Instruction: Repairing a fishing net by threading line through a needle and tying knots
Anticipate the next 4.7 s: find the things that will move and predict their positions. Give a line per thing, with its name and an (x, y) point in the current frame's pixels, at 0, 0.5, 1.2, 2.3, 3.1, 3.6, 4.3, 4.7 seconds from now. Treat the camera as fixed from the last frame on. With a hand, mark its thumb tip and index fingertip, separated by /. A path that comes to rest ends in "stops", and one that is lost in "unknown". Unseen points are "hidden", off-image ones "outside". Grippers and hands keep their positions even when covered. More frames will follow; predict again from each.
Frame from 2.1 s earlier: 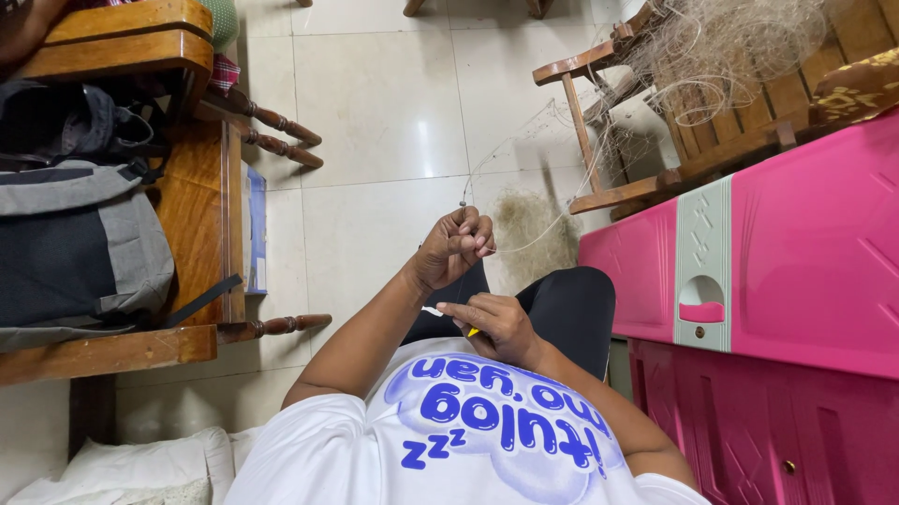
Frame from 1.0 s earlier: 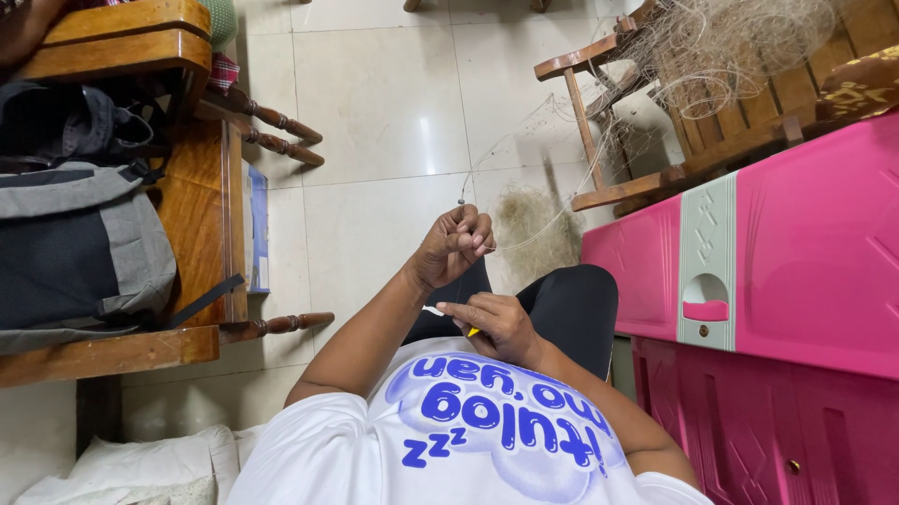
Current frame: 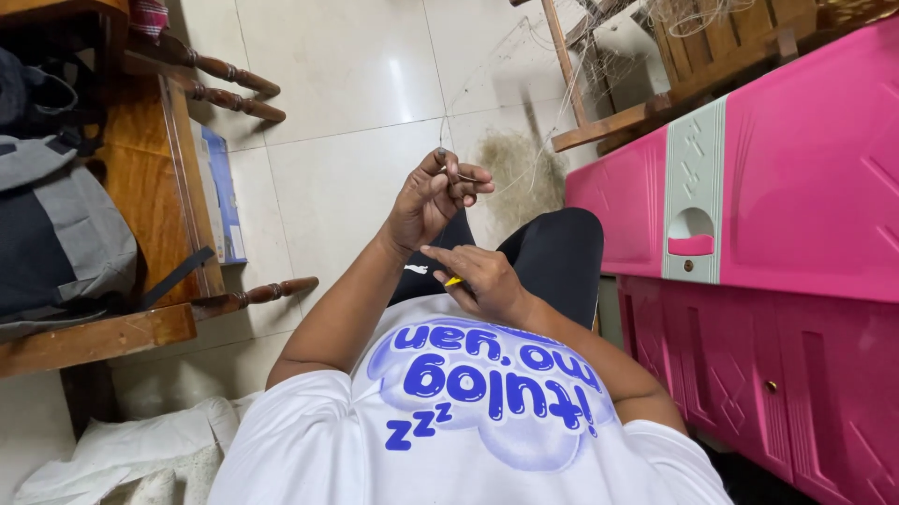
yellow netting needle: (455, 282) (495, 261) (504, 196) (609, 227) (626, 258) (537, 152) (501, 176) (450, 311)
clear fishing net line with sinkers: (452, 173) (449, 172) (464, 182) (425, 163) (420, 160) (425, 168) (432, 180) (424, 172)
left hand: (443, 175)/(450, 169) (465, 178)/(447, 172) (484, 187)/(464, 184) (446, 167)/(427, 172) (438, 162)/(421, 171) (443, 173)/(427, 179) (456, 184)/(440, 190) (440, 178)/(425, 186)
right hand: (436, 272)/(421, 249) (499, 263)/(471, 226) (505, 205)/(529, 157) (650, 242)/(646, 241) (595, 276)/(576, 276) (492, 136)/(487, 146) (458, 178)/(451, 186) (434, 355)/(433, 352)

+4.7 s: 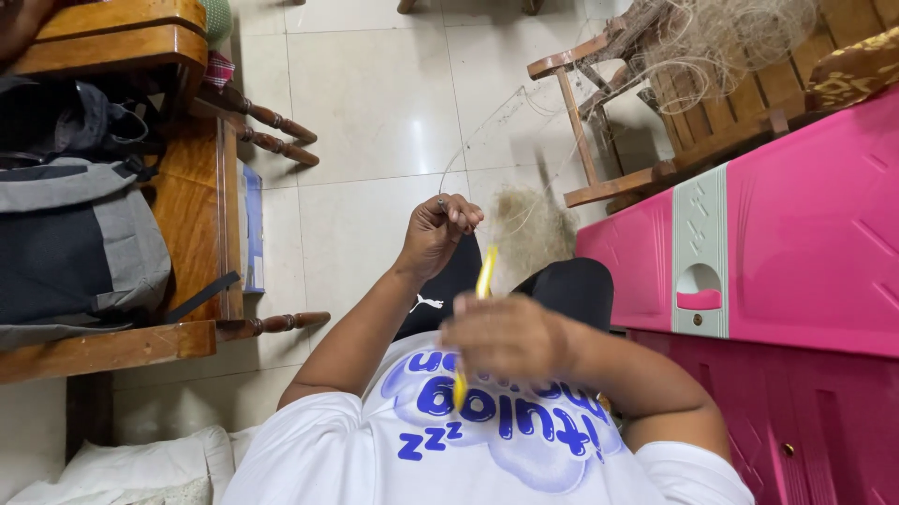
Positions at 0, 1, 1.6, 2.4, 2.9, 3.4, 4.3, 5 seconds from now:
yellow netting needle: (475, 327) (609, 280) (511, 295) (538, 225) (540, 228) (517, 234) (563, 284) (568, 266)
clear fishing net line with sinkers: (452, 210) (451, 219) (472, 221) (473, 221) (474, 224) (477, 223) (461, 215) (456, 210)
left hand: (466, 217)/(453, 223) (460, 216)/(445, 220) (492, 237)/(475, 233) (489, 228)/(476, 227) (490, 227)/(476, 226) (494, 226)/(478, 226) (474, 217)/(461, 219) (458, 214)/(442, 213)
right hand: (458, 366)/(457, 365) (591, 281)/(602, 247) (478, 298)/(459, 270) (518, 220)/(514, 218) (509, 232)/(506, 231) (487, 240)/(480, 241) (527, 268)/(520, 260) (553, 251)/(547, 247)

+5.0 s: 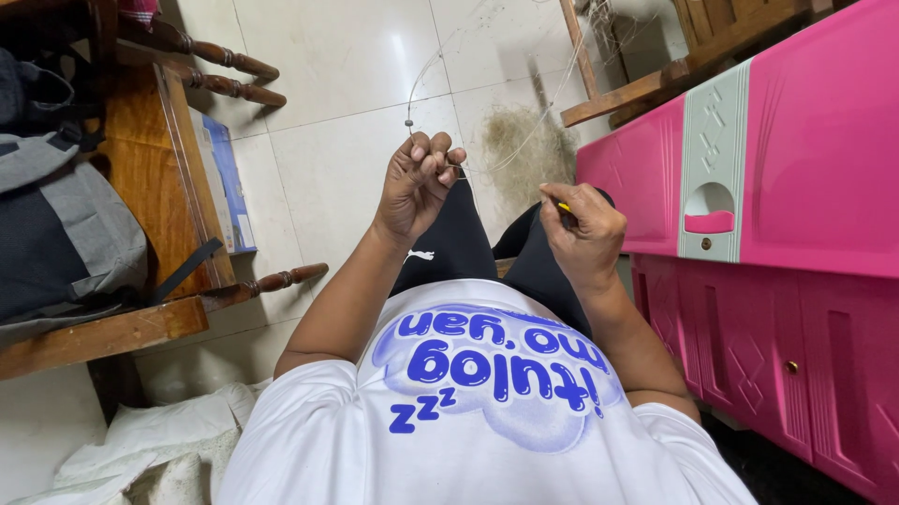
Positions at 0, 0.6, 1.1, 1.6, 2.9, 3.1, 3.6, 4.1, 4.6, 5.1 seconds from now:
yellow netting needle: (566, 209) (530, 258) (575, 221) (576, 234) (590, 215) (573, 219) (566, 229) (570, 226) (578, 237) (591, 224)
clear fishing net line with sinkers: (434, 154) (439, 156) (441, 154) (440, 152) (439, 159) (435, 156) (442, 158) (443, 159) (454, 155) (440, 154)
left hand: (436, 160)/(418, 160) (448, 173)/(420, 166) (440, 161)/(421, 158) (463, 156)/(429, 155) (434, 152)/(438, 160) (427, 152)/(424, 162) (449, 162)/(435, 167) (431, 165)/(435, 163) (455, 142)/(464, 140) (426, 137)/(435, 147)
right hand: (549, 193)/(541, 189) (496, 241)/(491, 243) (539, 209)/(533, 204) (529, 219)/(526, 218) (546, 198)/(543, 197) (530, 205)/(527, 201) (524, 213)/(520, 213) (525, 213)/(523, 212) (533, 219)/(531, 219) (544, 208)/(541, 208)

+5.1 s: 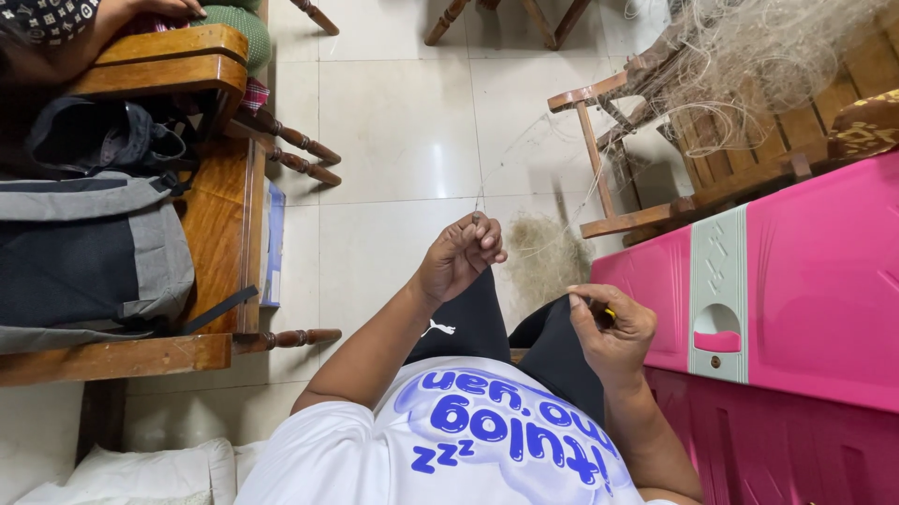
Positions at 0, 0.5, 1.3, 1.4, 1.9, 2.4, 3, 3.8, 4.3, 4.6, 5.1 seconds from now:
yellow netting needle: (611, 313) (623, 314) (615, 313) (620, 311) (621, 307) (620, 306) (613, 307) (620, 295) (607, 284) (548, 308) (535, 322)
clear fishing net line with sinkers: (485, 238) (485, 236) (491, 241) (487, 237) (485, 235) (478, 236) (478, 239) (473, 231) (470, 224) (472, 227) (479, 235)
left hand: (476, 224)/(481, 233) (494, 244)/(480, 236) (495, 254)/(490, 244) (491, 249)/(481, 239) (501, 249)/(477, 240) (484, 244)/(463, 233) (482, 245)/(465, 236) (466, 228)/(471, 223) (460, 220)/(467, 217) (466, 222)/(473, 214) (484, 232)/(491, 224)
right hand: (570, 294)/(568, 293) (581, 292)/(581, 290) (572, 294)/(573, 292) (577, 292)/(576, 290) (576, 293)/(576, 289) (577, 291)/(577, 286) (571, 292)/(571, 287) (582, 279)/(582, 274) (571, 268)/(571, 262) (522, 294)/(520, 292) (508, 303)/(508, 304)

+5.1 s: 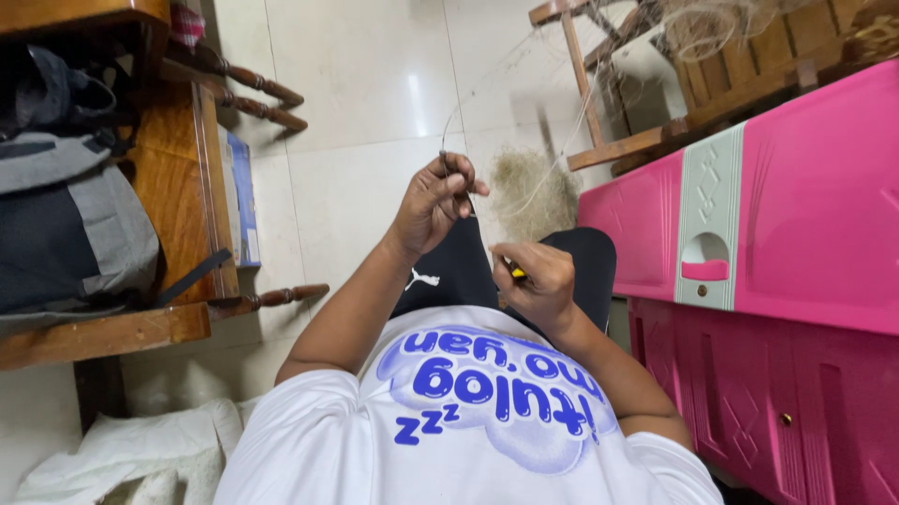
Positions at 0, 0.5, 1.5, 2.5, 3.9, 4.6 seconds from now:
yellow netting needle: (520, 272) (564, 264) (549, 256) (544, 190) (526, 247) (568, 232)
clear fishing net line with sinkers: (455, 181) (455, 184) (486, 200) (475, 175) (474, 173) (454, 159)
left hand: (460, 177)/(467, 167) (457, 181)/(461, 177) (497, 204)/(492, 202) (476, 173)/(482, 172) (474, 166)/(483, 168) (455, 160)/(457, 158)
right hand: (490, 254)/(490, 256) (519, 252)/(518, 250) (507, 241)/(502, 237) (520, 179)/(528, 188) (510, 242)/(516, 227) (548, 217)/(546, 210)

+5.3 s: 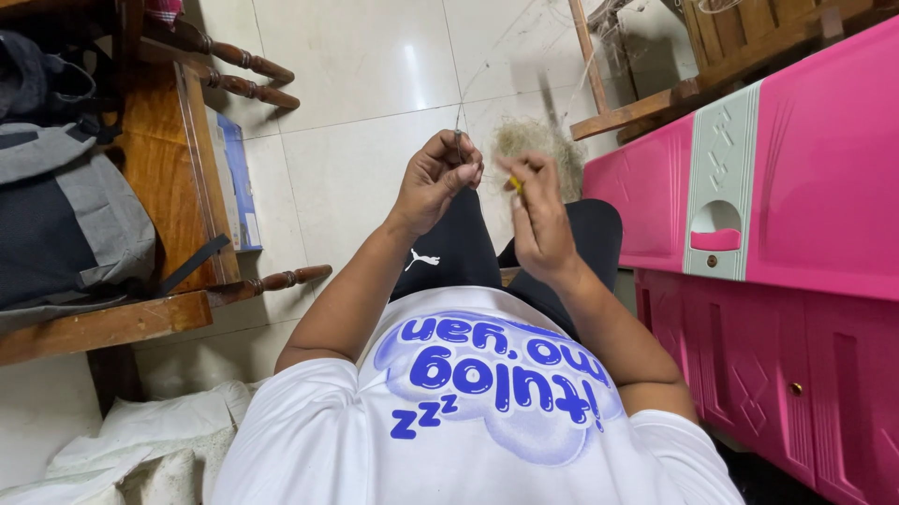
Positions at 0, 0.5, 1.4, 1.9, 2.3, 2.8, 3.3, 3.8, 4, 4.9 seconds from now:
yellow netting needle: (517, 185) (525, 168) (508, 267) (558, 205) (591, 205) (574, 203) (571, 187) (564, 182) (563, 180) (516, 228)
left hand: (473, 167)/(470, 149) (469, 163)/(474, 146) (473, 151)/(475, 144) (454, 143)/(459, 134) (467, 147)/(476, 134) (477, 149)/(483, 141) (483, 165)/(487, 158) (477, 176)/(484, 153) (474, 187)/(489, 154) (479, 156)/(460, 156)
right hand: (522, 192)/(496, 161) (510, 162)/(498, 159) (501, 303)/(497, 298) (529, 200)/(534, 177) (569, 185)/(562, 179) (560, 192)/(552, 185) (560, 181)/(553, 174) (553, 178)/(546, 171) (552, 177)/(545, 170) (496, 217)/(485, 204)

